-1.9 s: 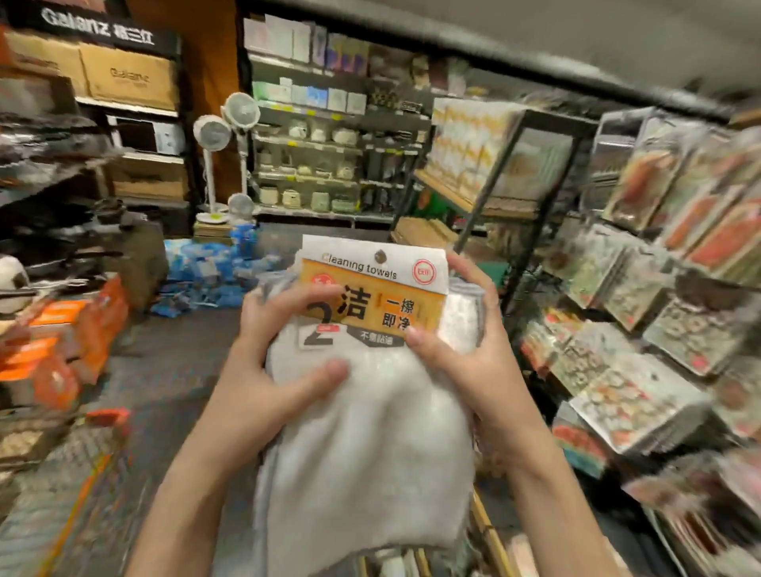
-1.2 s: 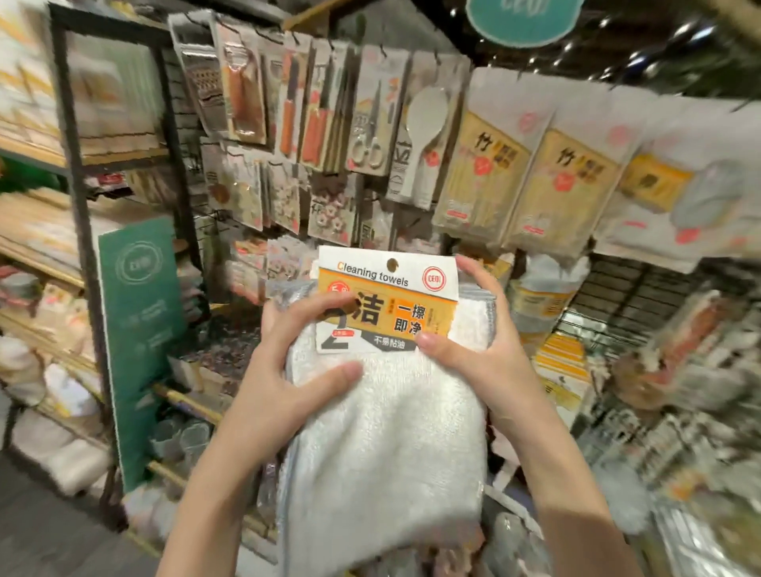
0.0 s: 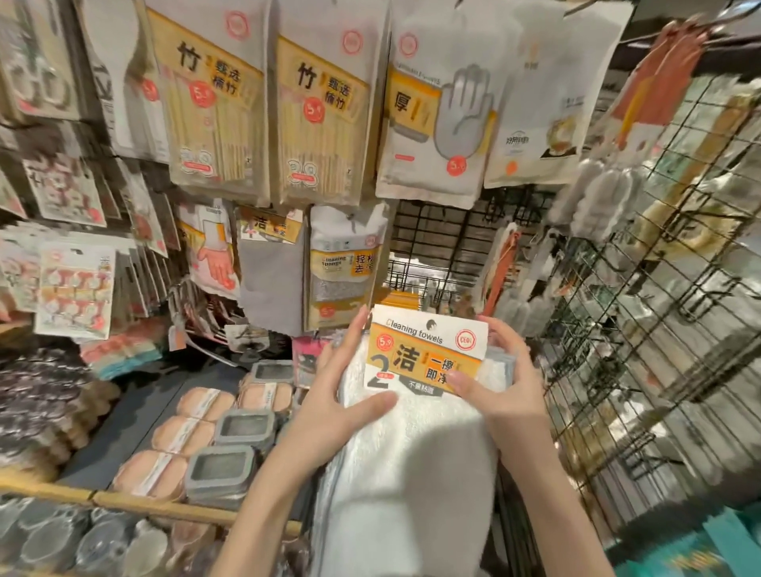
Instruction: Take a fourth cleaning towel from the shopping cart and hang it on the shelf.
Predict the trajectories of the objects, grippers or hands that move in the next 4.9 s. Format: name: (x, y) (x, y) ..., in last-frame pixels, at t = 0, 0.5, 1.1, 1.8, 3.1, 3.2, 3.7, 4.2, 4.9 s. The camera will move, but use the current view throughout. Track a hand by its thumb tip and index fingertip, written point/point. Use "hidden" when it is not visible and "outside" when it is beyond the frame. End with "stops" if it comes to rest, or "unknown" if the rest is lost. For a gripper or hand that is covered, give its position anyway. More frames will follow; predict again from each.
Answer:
stack of white cleaning towel packs: (398, 450) (342, 417) (296, 377) (299, 394) (304, 394) (307, 387) (330, 357) (339, 347) (351, 345)
white cleaning towel pack: (414, 446) (394, 412) (383, 386) (389, 390) (396, 370) (401, 354) (427, 300) (439, 298) (446, 291)
white cleaning towel pack: hidden hidden hidden hidden (307, 394) (311, 387) (334, 357) (342, 347) (354, 345)
left hand: (402, 396)/(366, 305) (362, 367)/(342, 297) (344, 340)/(328, 286) (341, 358)/(326, 330) (284, 360)/(271, 337) (289, 354)/(276, 329) (310, 328)/(297, 302) (324, 317)/(304, 292) (335, 322)/(316, 291)
right hand: (439, 379)/(476, 324) (434, 347)/(453, 325) (415, 326)/(435, 304) (427, 329)/(436, 313) (409, 344)/(421, 329) (413, 327)/(425, 310) (448, 269)/(463, 254) (456, 268)/(473, 254) (463, 263)/(480, 247)

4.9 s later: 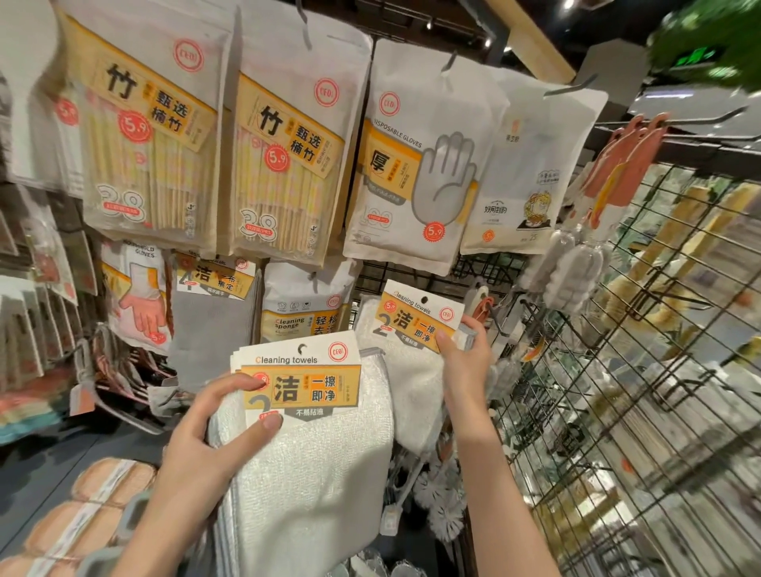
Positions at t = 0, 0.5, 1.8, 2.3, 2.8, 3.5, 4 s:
stack of white cleaning towel packs: (304, 458) (307, 457) (340, 473) (345, 481) (268, 447) (287, 411) (304, 342)
white cleaning towel pack: (416, 363) (412, 365) (433, 311) hidden hidden hidden hidden
white cleaning towel pack: (309, 458) (314, 457) (342, 570) hidden hidden hidden (498, 399)
left hand: (285, 426)/(263, 382) (281, 423)/(264, 384) (319, 413)/(293, 372) (330, 387)/(299, 303) (345, 321)/(330, 286) (358, 309)/(339, 265) (310, 257)/(295, 220)
right hand: (436, 333)/(454, 316) (434, 330)/(453, 312) (363, 367)/(395, 298) (405, 340)/(445, 306) (453, 300)/(498, 274) (490, 262)/(536, 227) (488, 287)/(525, 244)

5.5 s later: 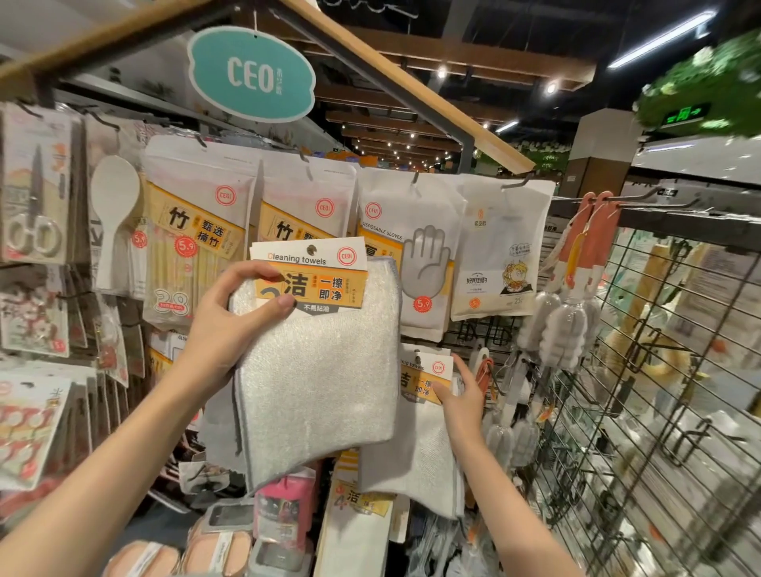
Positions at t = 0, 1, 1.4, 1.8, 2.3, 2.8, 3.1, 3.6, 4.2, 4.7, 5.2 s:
stack of white cleaning towel packs: (316, 359) (326, 362) (354, 384) (381, 417) (383, 431) (314, 428) (235, 456) (222, 468) (228, 433) (273, 411) (287, 403)
white cleaning towel pack: (416, 431) (438, 397) (438, 397) hidden hidden hidden hidden hidden hidden hidden hidden
white cleaning towel pack: (319, 359) (326, 362) (356, 387) (389, 429) (402, 444) (369, 420) (352, 424) (363, 425) (377, 503) (403, 443) (409, 424)
white cleaning towel pack: hidden hidden hidden hidden hidden hidden hidden (227, 468) (233, 433) (277, 411) (291, 403)
left hand: (293, 299)/(280, 275) (304, 300)/(291, 274) (332, 319)/(316, 288) (355, 347)/(337, 315) (366, 354)/(353, 309) (334, 345)/(312, 269) (300, 353)/(289, 289) (253, 370)/(240, 309) (210, 358)/(195, 309) (248, 343)/(234, 297) (260, 339)/(250, 310)
right hand: (433, 384)/(450, 354) (452, 356)/(469, 333) (445, 276)/(437, 261) (416, 308)/(435, 263) (414, 324)/(461, 277) (400, 315)/(442, 271) (393, 321)/(431, 278) (423, 327)/(467, 294) (425, 437)/(441, 407) (435, 397)/(450, 374) (434, 377)/(446, 358)

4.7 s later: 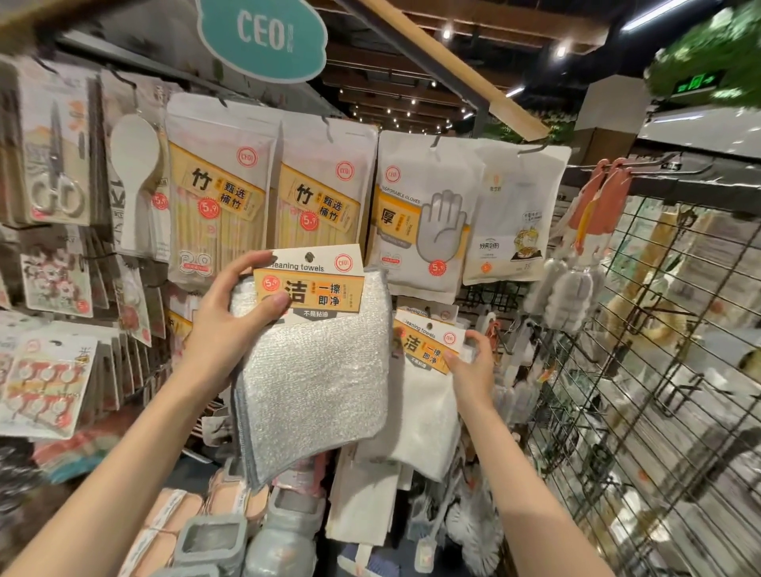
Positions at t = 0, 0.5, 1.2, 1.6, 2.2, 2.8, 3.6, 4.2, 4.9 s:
stack of white cleaning towel packs: (312, 357) (323, 351) (342, 354) (358, 365) (360, 376) (341, 381) (304, 349) (318, 324) (325, 325)
white cleaning towel pack: (419, 395) (423, 379) (434, 352) (449, 389) hidden hidden hidden hidden hidden
white cleaning towel pack: (315, 357) (333, 348) (352, 350) (367, 364) (370, 374) (372, 374) (414, 348) (417, 383) (418, 385)
white cleaning towel pack: hidden hidden hidden hidden hidden hidden (308, 349) (320, 324) (329, 325)
left hand: (287, 295)/(272, 253) (295, 293)/(288, 265) (317, 302)/(312, 283) (333, 304)/(302, 241) (340, 300)/(312, 247) (345, 302)/(342, 285) (312, 293)/(296, 283) (295, 282)/(277, 274) (303, 281)/(289, 273)
right hand: (448, 354)/(463, 333) (446, 337)/(457, 319) (454, 314)/(456, 300) (377, 290)/(393, 250) (392, 304)/(420, 255) (398, 298)/(432, 251) (458, 290)/(489, 259) (443, 345)/(455, 318) (444, 350)/(458, 325)

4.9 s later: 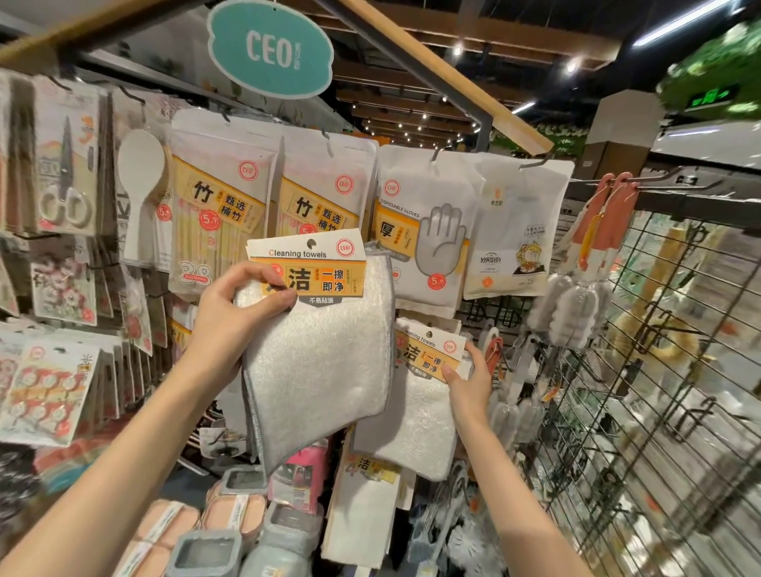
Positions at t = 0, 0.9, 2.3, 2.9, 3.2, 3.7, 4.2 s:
stack of white cleaning towel packs: (316, 339) (326, 344) (339, 344) (341, 344) (330, 356) (271, 342) (306, 313)
white cleaning towel pack: (416, 402) (423, 397) (435, 412) (435, 412) (435, 412) (435, 412) hidden
white cleaning towel pack: (320, 339) (329, 344) (341, 344) (345, 338) (350, 345) (371, 324) (412, 383)
left hand: (296, 294)/(280, 285) (307, 299)/(291, 291) (318, 286)/(286, 208) (317, 267)/(287, 211) (329, 279)/(325, 250) (303, 266)/(287, 260) (289, 260)/(274, 243)
right hand: (444, 367)/(460, 341) (446, 363)/(463, 341) (408, 229)/(391, 217) (373, 269)/(404, 199) (379, 275)/(413, 222) (423, 276)/(457, 250) (447, 344)/(464, 318)

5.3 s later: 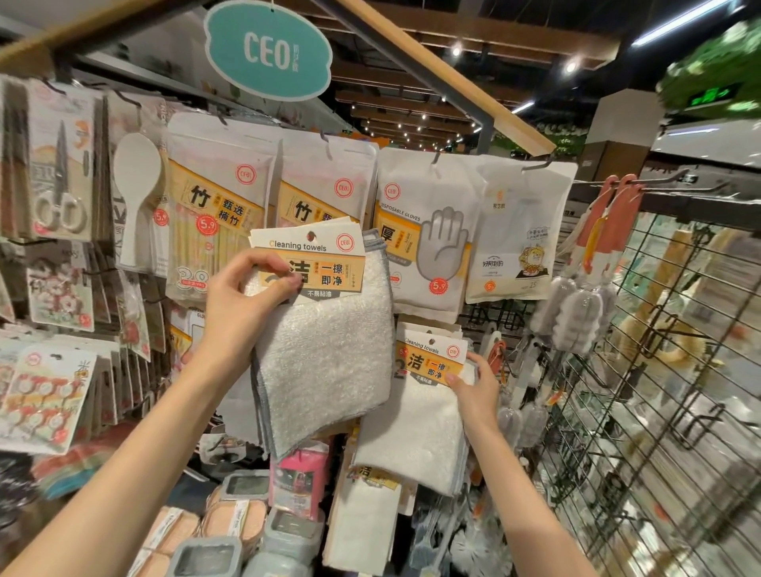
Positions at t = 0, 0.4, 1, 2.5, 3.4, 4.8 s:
stack of white cleaning towel packs: (321, 333) (325, 335) (331, 338) (351, 370) (290, 367) (311, 329)
white cleaning towel pack: (419, 410) (415, 405) (425, 404) (446, 427) (446, 427) hidden
white cleaning towel pack: (323, 333) (328, 335) (333, 338) (357, 370) (370, 364) (420, 401)
left hand: (301, 278)/(289, 269) (302, 279)/(290, 270) (306, 281)/(294, 273) (343, 317)/(314, 266) (338, 310)/(308, 277) (291, 288)/(267, 235)
right hand: (446, 374)/(460, 354) (445, 370)/(460, 350) (447, 370)/(461, 350) (385, 312)/(404, 271) (411, 303)/(447, 281) (445, 378)/(459, 349)

